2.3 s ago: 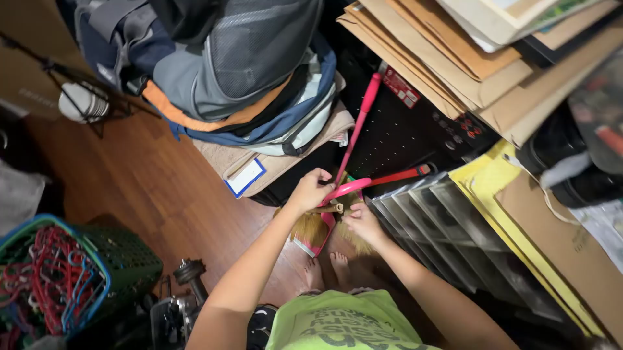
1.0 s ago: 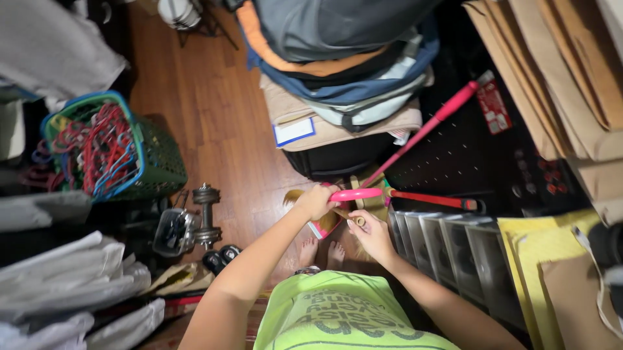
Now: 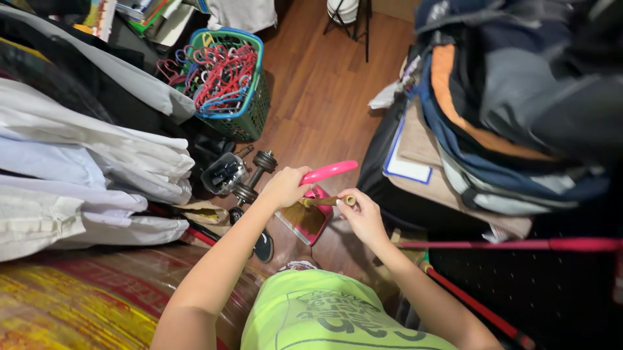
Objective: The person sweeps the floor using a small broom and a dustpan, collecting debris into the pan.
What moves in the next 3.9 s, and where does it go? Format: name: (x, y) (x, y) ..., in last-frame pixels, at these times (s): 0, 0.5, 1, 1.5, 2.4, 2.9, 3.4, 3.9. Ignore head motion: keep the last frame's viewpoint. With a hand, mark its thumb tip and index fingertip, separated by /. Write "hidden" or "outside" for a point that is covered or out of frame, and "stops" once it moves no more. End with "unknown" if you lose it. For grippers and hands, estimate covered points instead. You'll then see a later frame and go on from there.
pink long-handled dustpan: (310, 209) (299, 209) (307, 186) (321, 127) (329, 32) outside stops
small straw broom with wooden handle: (311, 202) (312, 203) (321, 192) (353, 106) outside outside outside outside
left hand: (313, 186)/(312, 177) (315, 182)/(308, 172) (327, 151)/(322, 145) (333, 74)/(331, 81) (316, 17)/(314, 23) outside outside outside
right hand: (339, 204)/(340, 199) (344, 202)/(344, 198) (363, 174)/(366, 167) (398, 79)/(402, 72) outside outside outside outside

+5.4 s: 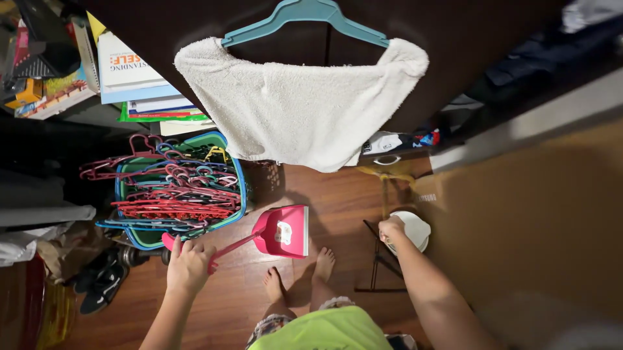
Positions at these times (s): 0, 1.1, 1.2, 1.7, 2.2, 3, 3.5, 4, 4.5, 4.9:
pink long-handled dustpan: (273, 233) (275, 231) (273, 232) (267, 242) (267, 242) (267, 242) (267, 242) (267, 242) (287, 247) (278, 258)
small straw broom with wooden handle: (386, 192) (380, 211) (380, 205) (362, 194) (362, 193) (366, 206) (409, 180) (391, 194) (340, 232) (384, 215)
white towel on a teal hanger: (302, 102) (302, 102) (302, 102) (302, 102) (284, 110) (253, 106) (343, 115) stops
dark wardrobe drawer with silver handle: (386, 155) (386, 155) (388, 157) (376, 152) (376, 141) (407, 150) stops
left hand: (212, 266)/(211, 252) (211, 271)/(209, 262) (210, 278)/(208, 263) (249, 217)/(243, 189) (289, 121)/(294, 85) (244, 89)/(254, 76) (252, 168)/(252, 148) (208, 311)/(201, 257) (237, 266)/(235, 258) (231, 281)/(228, 277)
right hand: (383, 227)/(382, 231) (384, 252)/(385, 252) (382, 251)/(383, 249) (367, 238)/(367, 234) (372, 242)/(371, 237) (382, 252)/(383, 250) (404, 195)/(410, 197) (393, 224)/(397, 221) (389, 276)/(381, 256) (438, 269)/(437, 252)

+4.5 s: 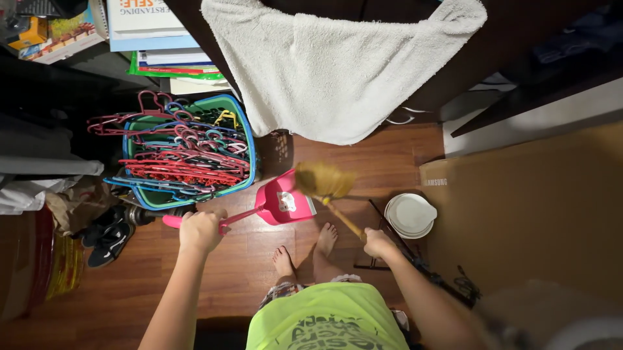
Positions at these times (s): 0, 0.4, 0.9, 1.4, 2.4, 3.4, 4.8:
pink long-handled dustpan: (277, 202) (268, 212) (253, 231) (244, 235) (201, 247) (209, 256) (208, 259)
small straw broom with wooden handle: (329, 202) (374, 188) (396, 186) (313, 221) (289, 186) (389, 179) (351, 204)
left hand: (225, 227)/(223, 219) (218, 241)/(215, 237) (209, 245)/(207, 243) (215, 239)/(214, 239) (198, 267)/(199, 266) (183, 263)/(186, 261) (192, 249)/(194, 249)
right hand: (373, 246)/(367, 227) (421, 242)/(421, 226) (403, 223)/(407, 218) (361, 271)/(353, 256) (316, 212)/(313, 207) (432, 224)/(434, 203) (407, 258)/(403, 238)

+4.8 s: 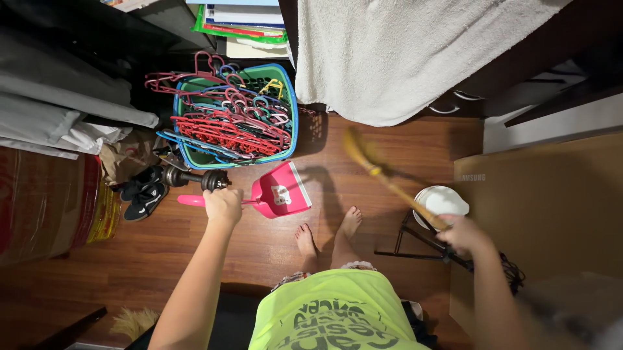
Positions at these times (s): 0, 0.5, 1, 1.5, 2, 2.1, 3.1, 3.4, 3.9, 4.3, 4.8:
small straw broom with wooden handle: (386, 181) (406, 169) (342, 195) (362, 185) (410, 165) (395, 170) (370, 176) (411, 158) (343, 189) (317, 207) (395, 164)
right hand: (440, 237)/(437, 219) (417, 205)/(416, 202) (376, 240)/(371, 228) (425, 232)/(419, 214) (413, 203)/(415, 200) (403, 209)/(403, 202) (429, 224)/(423, 206) (430, 197)/(428, 186) (385, 233)/(378, 217) (384, 246)/(372, 229) (435, 210)/(431, 194)

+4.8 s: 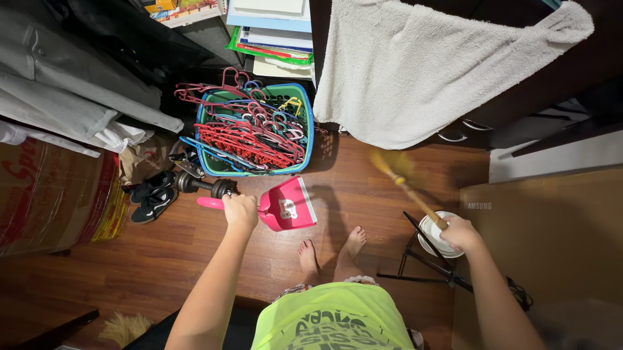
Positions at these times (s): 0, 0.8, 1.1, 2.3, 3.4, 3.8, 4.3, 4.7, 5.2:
small straw broom with wooden handle: (406, 188) (331, 226) (343, 226) (350, 213) (439, 206) (392, 206) (330, 229) (359, 223) (369, 220)
left hand: (248, 207)/(250, 207) (250, 209)/(253, 210) (249, 208)/(251, 210) (251, 212)/(252, 214) (254, 212)/(254, 213) (251, 214)/(255, 214) (255, 210)/(256, 211) (262, 209)/(262, 211) (263, 208)/(262, 210)
right hand: (444, 236)/(440, 220) (379, 271)/(370, 255) (405, 274)/(398, 256) (384, 259)/(380, 245) (447, 243)/(449, 239) (419, 253)/(420, 239) (382, 274)/(376, 262) (422, 279)/(418, 263) (385, 257)/(389, 253)

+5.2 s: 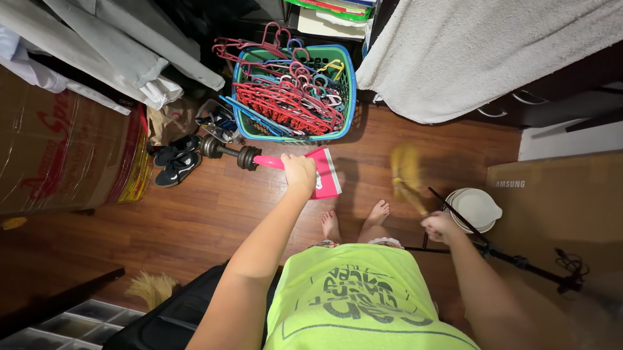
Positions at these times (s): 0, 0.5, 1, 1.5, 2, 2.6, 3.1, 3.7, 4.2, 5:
pink long-handled dustpan: (315, 175) (315, 178) (320, 176) (326, 179) (326, 177) (329, 178) (328, 176) stops
small straw broom with wooden handle: (405, 187) (345, 197) (432, 185) (379, 196) (397, 189) (419, 183) (368, 200) (460, 172) (398, 174) (432, 171)
right hand: (420, 223)/(424, 220) (402, 242)/(397, 230) (469, 230)/(465, 220) (414, 240)/(413, 223) (474, 240)/(469, 224) (448, 226)/(445, 213) (438, 245)/(428, 228) (477, 216)/(479, 211) (436, 214)/(432, 200) (491, 221)/(488, 208)

